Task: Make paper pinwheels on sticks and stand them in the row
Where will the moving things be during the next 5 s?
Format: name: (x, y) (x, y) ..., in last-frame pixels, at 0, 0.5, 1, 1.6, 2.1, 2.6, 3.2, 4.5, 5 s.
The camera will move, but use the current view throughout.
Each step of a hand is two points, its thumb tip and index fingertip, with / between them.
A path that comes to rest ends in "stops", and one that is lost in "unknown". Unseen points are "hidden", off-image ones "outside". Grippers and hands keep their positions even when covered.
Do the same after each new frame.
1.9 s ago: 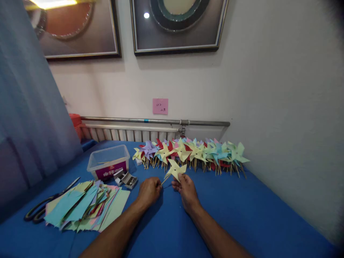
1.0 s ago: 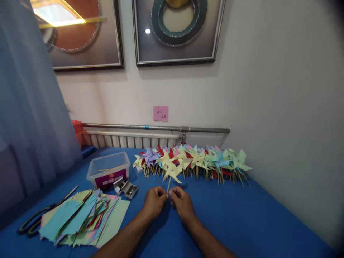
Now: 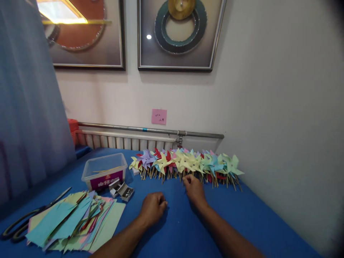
left hand: (164, 202)/(164, 205) (164, 203)/(164, 206) (164, 203)/(164, 206) (163, 203)/(164, 206) (163, 203)/(164, 206) (163, 199)/(164, 205) (158, 201)/(159, 204) (157, 198)/(159, 202) (157, 199)/(159, 202)
right hand: (183, 178)/(182, 182) (188, 177)/(186, 179) (188, 176)/(186, 179) (189, 177)/(187, 179) (190, 175)/(189, 180) (163, 194)/(166, 206) (160, 200)/(160, 209) (161, 200)/(159, 200) (161, 200)/(159, 200)

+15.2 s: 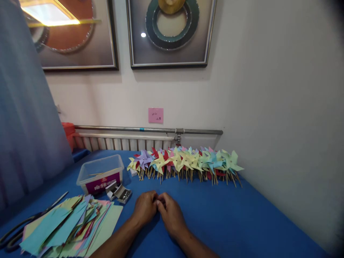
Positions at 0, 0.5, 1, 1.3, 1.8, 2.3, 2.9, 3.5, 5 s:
light blue slit paper square: (45, 229) (45, 229) (45, 229) (45, 228) (52, 224) (93, 197) (158, 192) (160, 193) (157, 191)
left hand: (155, 201)/(158, 203) (153, 203)/(156, 205) (55, 213)/(59, 210) (57, 223)/(51, 220) (59, 222)/(60, 220) (98, 181)/(101, 179) (155, 182)/(151, 186) (159, 187)/(156, 189) (154, 183)/(152, 186)
right hand: (159, 200)/(156, 201) (158, 198)/(156, 200) (156, 198)/(155, 201) (156, 198)/(156, 200) (156, 199)/(156, 202) (157, 197)/(155, 200) (168, 184)/(164, 191) (169, 185)/(169, 182) (166, 197)/(164, 179)

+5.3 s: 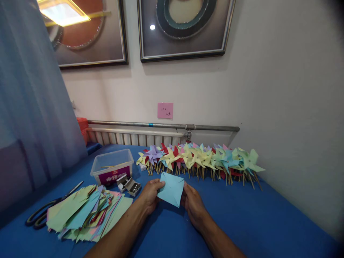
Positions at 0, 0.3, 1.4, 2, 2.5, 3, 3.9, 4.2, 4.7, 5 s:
light blue slit paper square: (171, 189) (171, 188) (177, 194) (177, 194) (179, 191) (174, 194) (172, 195) (174, 199) stops
left hand: (168, 181)/(164, 184) (168, 180)/(164, 184) (167, 186)/(168, 187) (165, 190)/(172, 191) (170, 190)/(172, 187) (173, 192)/(166, 191) (173, 192)/(166, 192) (173, 195)/(168, 195) stops
right hand: (182, 179)/(174, 181) (180, 182)/(170, 182) (175, 187)/(173, 187) (178, 183)/(178, 193) (177, 186)/(176, 184) (173, 189)/(172, 186) (179, 182)/(174, 186) (177, 185)/(176, 189) (173, 189)/(175, 187) (176, 185)/(173, 184)

